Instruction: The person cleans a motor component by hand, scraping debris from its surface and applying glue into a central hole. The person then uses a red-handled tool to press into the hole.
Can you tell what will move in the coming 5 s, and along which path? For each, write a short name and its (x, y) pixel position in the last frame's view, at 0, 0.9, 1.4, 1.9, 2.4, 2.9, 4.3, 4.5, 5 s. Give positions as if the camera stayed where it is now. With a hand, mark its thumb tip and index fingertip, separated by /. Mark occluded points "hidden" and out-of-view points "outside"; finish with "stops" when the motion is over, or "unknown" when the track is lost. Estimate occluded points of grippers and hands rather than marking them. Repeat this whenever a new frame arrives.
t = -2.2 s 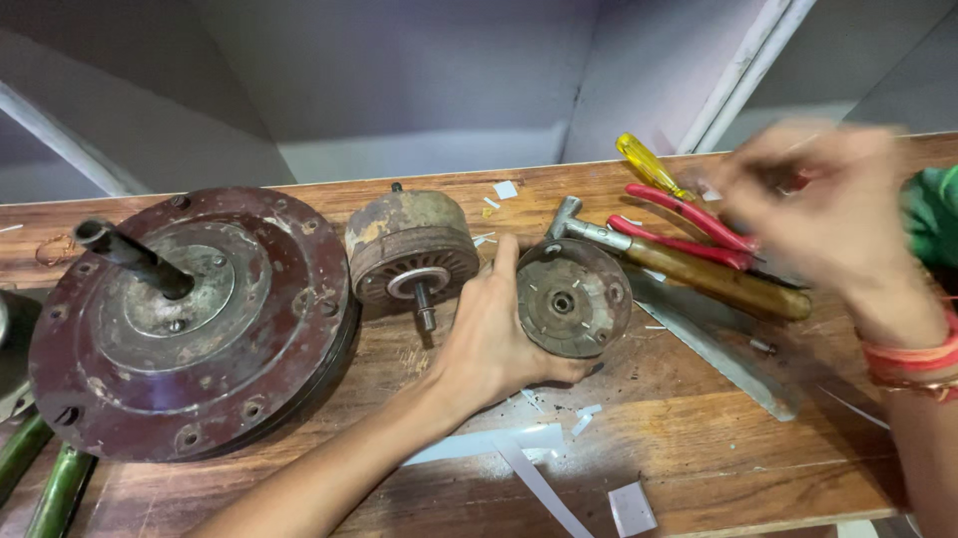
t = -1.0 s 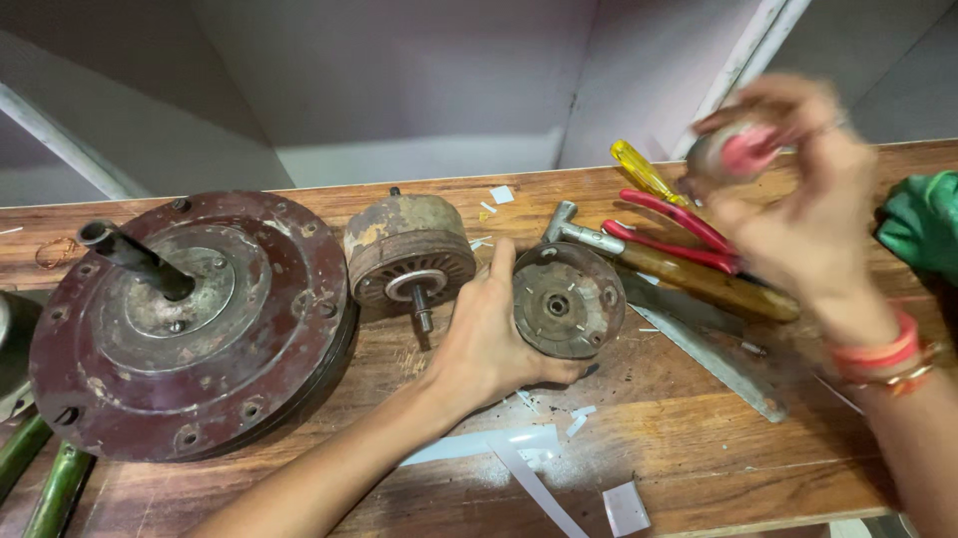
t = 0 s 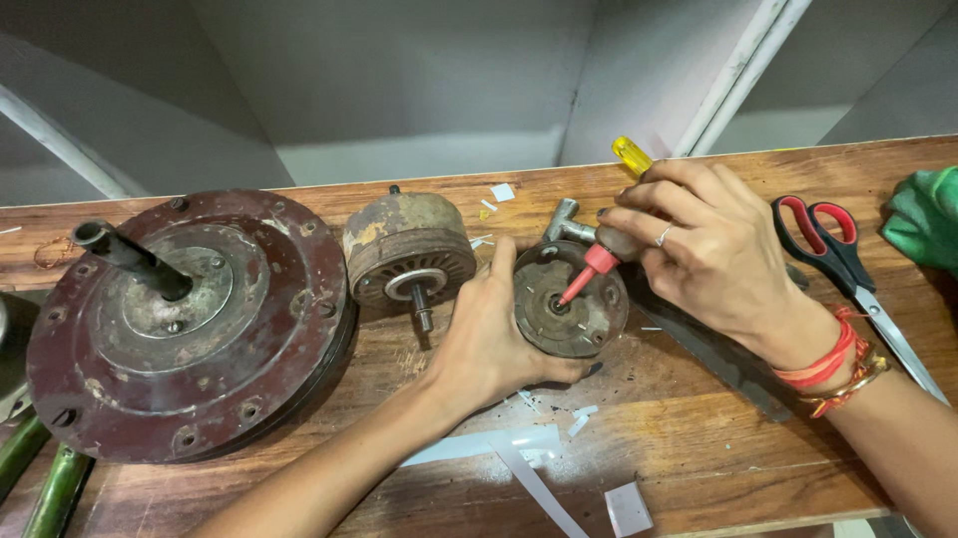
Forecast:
squeeze bottle with red nozzle: (614, 247) (616, 248) (617, 252) (617, 249) (760, 173) (759, 143) (631, 248) (628, 248) (638, 242)
left hand: (583, 367)/(528, 263) (585, 366)/(529, 263) (586, 363)/(530, 262) (587, 367)/(529, 262) (574, 367)/(549, 237) stops
right hand: (655, 243)/(613, 215) (656, 248)/(616, 221) (658, 253)/(617, 224) (659, 252)/(618, 219) (742, 206)/(758, 178) (729, 182)/(768, 115) (677, 244)/(638, 211) (668, 247)/(632, 213) (682, 240)/(646, 208)

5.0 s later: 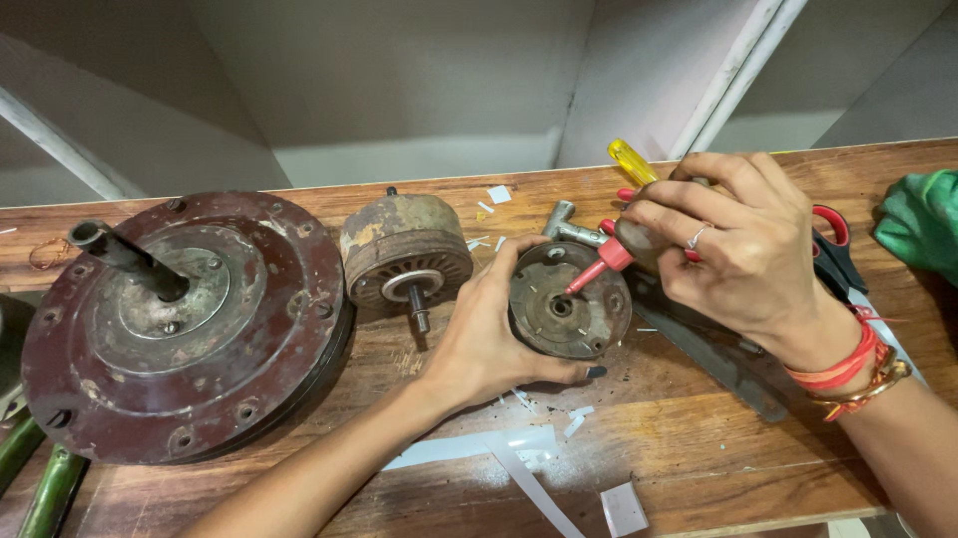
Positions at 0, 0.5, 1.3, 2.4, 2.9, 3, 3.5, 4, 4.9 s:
squeeze bottle with red nozzle: (633, 241) (668, 193) (768, 189) stops
right hand: (677, 239)/(641, 207) (676, 199)/(667, 163) (752, 191)/(791, 134) (586, 338)/(557, 328) (590, 320)/(555, 310) (588, 336)/(555, 322) (596, 319)/(559, 311) (615, 326)/(578, 317) (649, 307)/(644, 280)

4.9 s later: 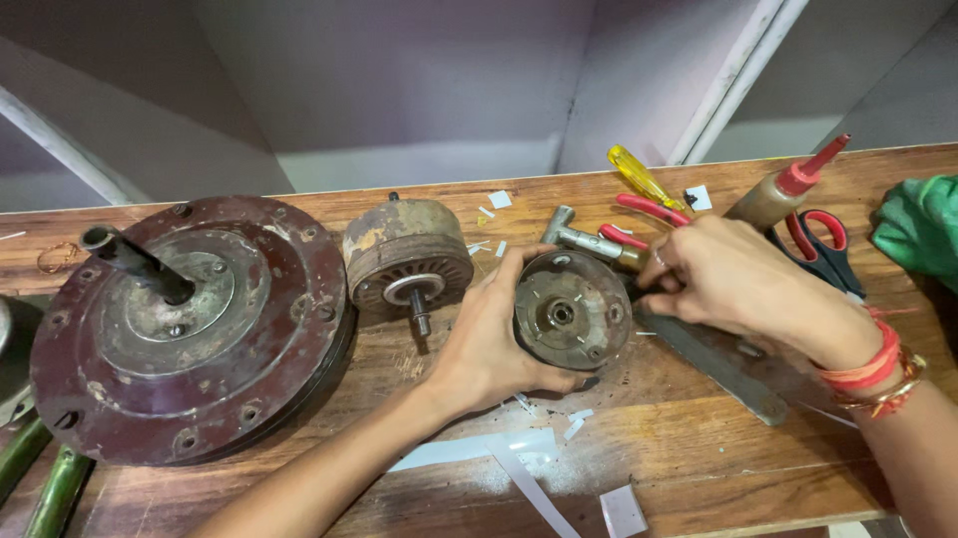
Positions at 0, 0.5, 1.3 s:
right hand: (651, 309)/(646, 282) (575, 337)/(548, 314) (559, 332)/(549, 317)

